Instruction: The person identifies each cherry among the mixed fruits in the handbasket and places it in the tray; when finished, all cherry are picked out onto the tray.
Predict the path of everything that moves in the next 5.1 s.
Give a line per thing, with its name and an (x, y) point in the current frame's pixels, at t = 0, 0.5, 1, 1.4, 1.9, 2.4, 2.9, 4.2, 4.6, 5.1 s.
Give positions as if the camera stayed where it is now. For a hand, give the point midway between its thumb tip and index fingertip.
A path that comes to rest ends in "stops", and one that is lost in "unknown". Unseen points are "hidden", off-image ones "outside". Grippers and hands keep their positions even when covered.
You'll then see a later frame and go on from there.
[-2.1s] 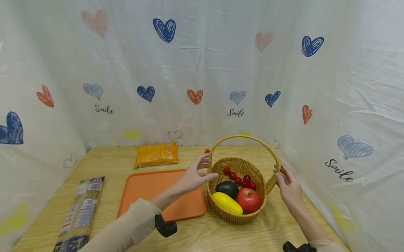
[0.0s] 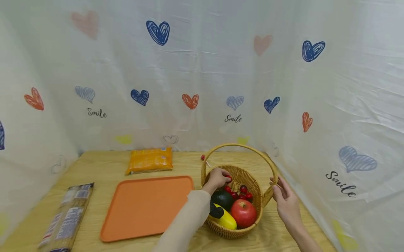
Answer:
dark red cherry: (228, 179) (227, 182) (216, 193) (182, 181) (173, 182) (168, 184) stops
left hand: (229, 179) (228, 182) (214, 194) (182, 182) (172, 183) (167, 183) (176, 177) (242, 180) (238, 175) (228, 180)

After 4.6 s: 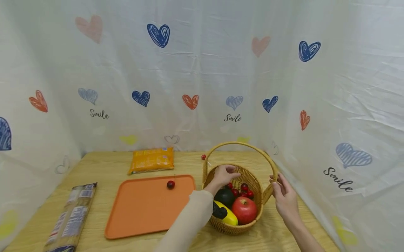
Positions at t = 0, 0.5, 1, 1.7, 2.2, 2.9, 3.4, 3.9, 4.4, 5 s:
red cherry: (230, 185) (230, 185) (230, 183) (233, 182) (230, 190) (189, 185) (151, 179) (149, 183) stops
left hand: (238, 173) (228, 178) (231, 181) (233, 183) (233, 193) (189, 185) (149, 178) (148, 183) (147, 178) (196, 178)

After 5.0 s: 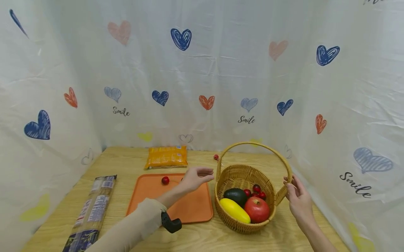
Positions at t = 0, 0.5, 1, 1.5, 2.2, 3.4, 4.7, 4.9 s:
red cherry: (247, 193) (247, 193) (247, 193) (247, 193) (247, 187) (221, 183) (148, 181) (149, 181)
left hand: (211, 175) (248, 179) (255, 177) (250, 181) (249, 187) (219, 184) (146, 182) (146, 183)

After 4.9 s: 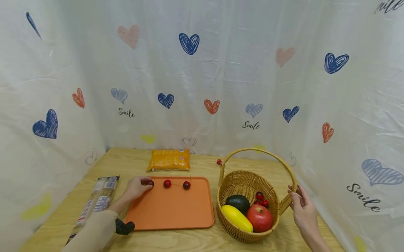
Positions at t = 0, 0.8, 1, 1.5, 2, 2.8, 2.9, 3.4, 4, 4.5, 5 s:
red cherry: (258, 202) (258, 202) (258, 202) (258, 202) (258, 202) (259, 197) (260, 196) (261, 193) (249, 187) (220, 194) (190, 202)
left hand: (148, 185) (189, 172) (206, 176) (249, 187) (266, 188) (261, 205) (261, 205) (259, 194) (249, 189) (220, 196) (190, 203)

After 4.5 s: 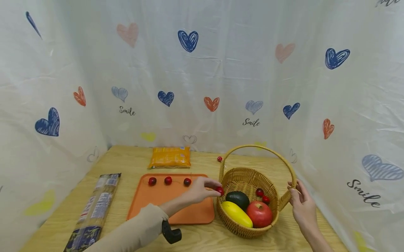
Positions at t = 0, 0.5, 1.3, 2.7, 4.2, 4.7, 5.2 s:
red cherry: (220, 190) (190, 198) (188, 203) stops
red cherry: (266, 200) (266, 200) (266, 200) (266, 200) hidden (262, 188) (254, 191)
left hand: (220, 192) (190, 200) (188, 204) (265, 192) (269, 205) (264, 190) (254, 192)

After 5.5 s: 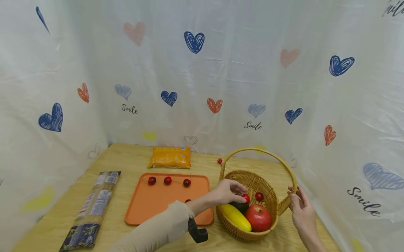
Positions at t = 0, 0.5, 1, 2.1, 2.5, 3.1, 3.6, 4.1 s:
red cherry: (246, 198) (203, 194) (173, 197) (166, 201) stops
left hand: (245, 199) (202, 193) (171, 195) (187, 180) (231, 188) (254, 192) (261, 187) (264, 186)

